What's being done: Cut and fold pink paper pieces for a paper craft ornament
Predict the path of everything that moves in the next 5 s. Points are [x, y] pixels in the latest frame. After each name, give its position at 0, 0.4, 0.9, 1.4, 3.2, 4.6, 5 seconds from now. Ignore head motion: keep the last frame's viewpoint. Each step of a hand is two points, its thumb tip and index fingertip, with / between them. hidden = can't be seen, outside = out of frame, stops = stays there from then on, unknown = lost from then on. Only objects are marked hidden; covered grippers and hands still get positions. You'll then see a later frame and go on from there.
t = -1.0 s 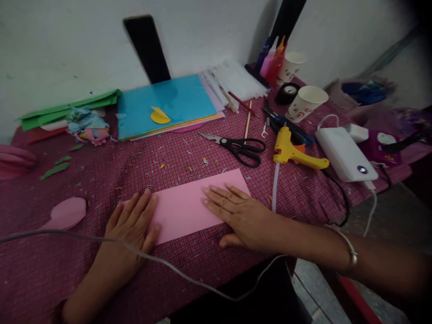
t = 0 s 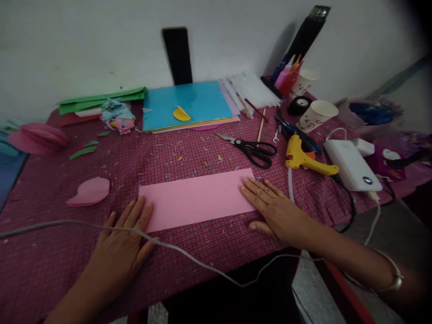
pink paper sheet: [198, 199] [198, 197] [200, 203] [200, 208] [206, 205] [199, 207] [200, 204]
left hand: [155, 237]/[152, 206] [170, 224]/[191, 208] [160, 230]/[181, 216] [152, 229]/[151, 233] [141, 217]/[137, 210] unknown
right hand: [248, 220]/[241, 189] [233, 217]/[221, 196] [236, 212]/[221, 206] [256, 199]/[253, 206] [256, 188]/[255, 177] [256, 187]/[250, 178] [252, 186]/[247, 186]

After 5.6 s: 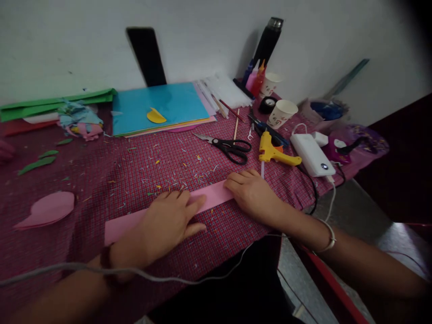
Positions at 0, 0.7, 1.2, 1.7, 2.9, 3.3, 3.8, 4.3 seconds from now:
pink paper sheet: [179, 209] [179, 211] [181, 208] [182, 208] [168, 213] [172, 207] [168, 211] [167, 211]
left hand: [202, 221]/[204, 202] [221, 236]/[228, 202] [216, 242]/[221, 211] [143, 259]/[142, 214] [120, 268]/[135, 255] [187, 226]/[184, 228] [208, 211]/[209, 191] [205, 209]/[206, 198]
right hand: [231, 188]/[228, 191] [223, 191]/[217, 183] [201, 218]/[197, 178] [205, 229]/[199, 189] [226, 196]/[216, 195] [237, 166]/[230, 165] [271, 131]/[266, 126] [273, 133]/[274, 127]

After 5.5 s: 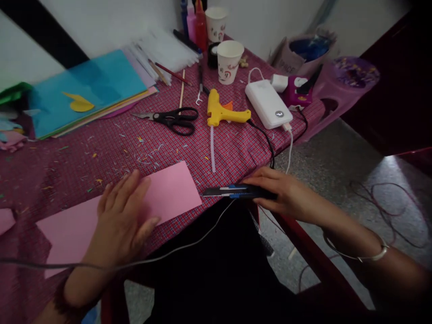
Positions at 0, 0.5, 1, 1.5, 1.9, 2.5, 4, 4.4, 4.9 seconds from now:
pink paper sheet: [128, 212] [135, 211] [137, 209] [139, 209] [143, 204] [145, 203] [129, 206] [124, 210] [123, 209]
blue and black utility knife: [240, 192] [240, 193] [241, 191] [240, 190] [239, 189] [238, 187] [223, 196] [215, 202] [219, 204]
left hand: [155, 212]/[149, 183] [158, 215]/[152, 178] [167, 217]/[157, 180] [187, 205]/[182, 188] [188, 206]/[183, 188] [187, 206]/[183, 189] [186, 200]/[200, 185] [185, 199]/[200, 184] [151, 189]/[157, 168]
right hand: [255, 199]/[240, 185] [254, 200]/[240, 187] [255, 198]/[241, 186] [254, 198]/[241, 185] [254, 197]/[240, 185] [254, 196]/[240, 182] [238, 204]/[226, 191] [233, 210]/[222, 195] [238, 212]/[226, 197]

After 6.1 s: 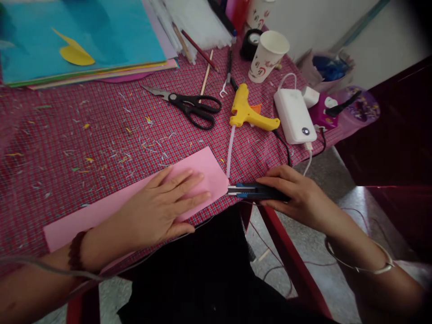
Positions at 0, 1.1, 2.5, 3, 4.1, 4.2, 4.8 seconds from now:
pink paper sheet: [145, 212] [146, 209] [159, 207] [160, 206] [163, 204] [166, 202] [157, 205]
blue and black utility knife: [251, 191] [237, 196] [210, 215] [198, 223] [185, 231] [179, 235] [168, 246]
left hand: [193, 228]/[209, 196] [195, 234]/[203, 186] [155, 211]/[171, 188] [156, 212]/[171, 188] [124, 228]/[146, 202] stops
right hand: [263, 199]/[254, 183] [248, 201]/[238, 185] [226, 214]/[217, 202] [216, 221]/[204, 207] [202, 229]/[192, 218] [198, 231]/[188, 223] [186, 243]/[172, 231]

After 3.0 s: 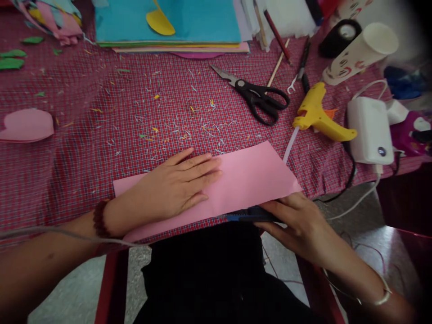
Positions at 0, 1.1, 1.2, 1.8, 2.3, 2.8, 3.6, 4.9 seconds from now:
pink paper sheet: [209, 189] [214, 188] [220, 187] [213, 187] [207, 192] [201, 195] [200, 195] [199, 191]
blue and black utility knife: [244, 215] [232, 219] [225, 221] [216, 227] [207, 232] [196, 234] [178, 247] [221, 122]
left hand: [207, 193]/[221, 174] [176, 199]/[195, 181] [177, 200]/[194, 181] [176, 200]/[194, 180] [177, 200]/[194, 181] [178, 203]/[195, 181] [177, 203]/[195, 181] [195, 238]/[182, 201]
right hand: [261, 219]/[253, 202] [246, 222]/[239, 209] [240, 223]/[234, 213] [227, 231]/[220, 215] [218, 237]/[209, 223] [206, 241]/[196, 227] [193, 253]/[181, 238] [255, 202]/[229, 187]

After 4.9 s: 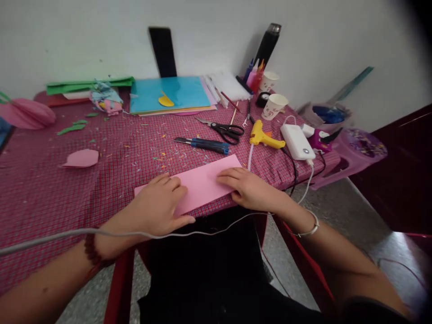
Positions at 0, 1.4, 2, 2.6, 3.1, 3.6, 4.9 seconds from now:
left hand: [194, 218]/[183, 198] [191, 209]/[185, 194] [182, 205]/[180, 201] [181, 214]/[180, 199] [182, 222]/[179, 197] [183, 219]/[179, 199] [177, 215]/[182, 202]
right hand: [234, 192]/[215, 182] [227, 193]/[218, 180] [229, 185]/[219, 180] stops

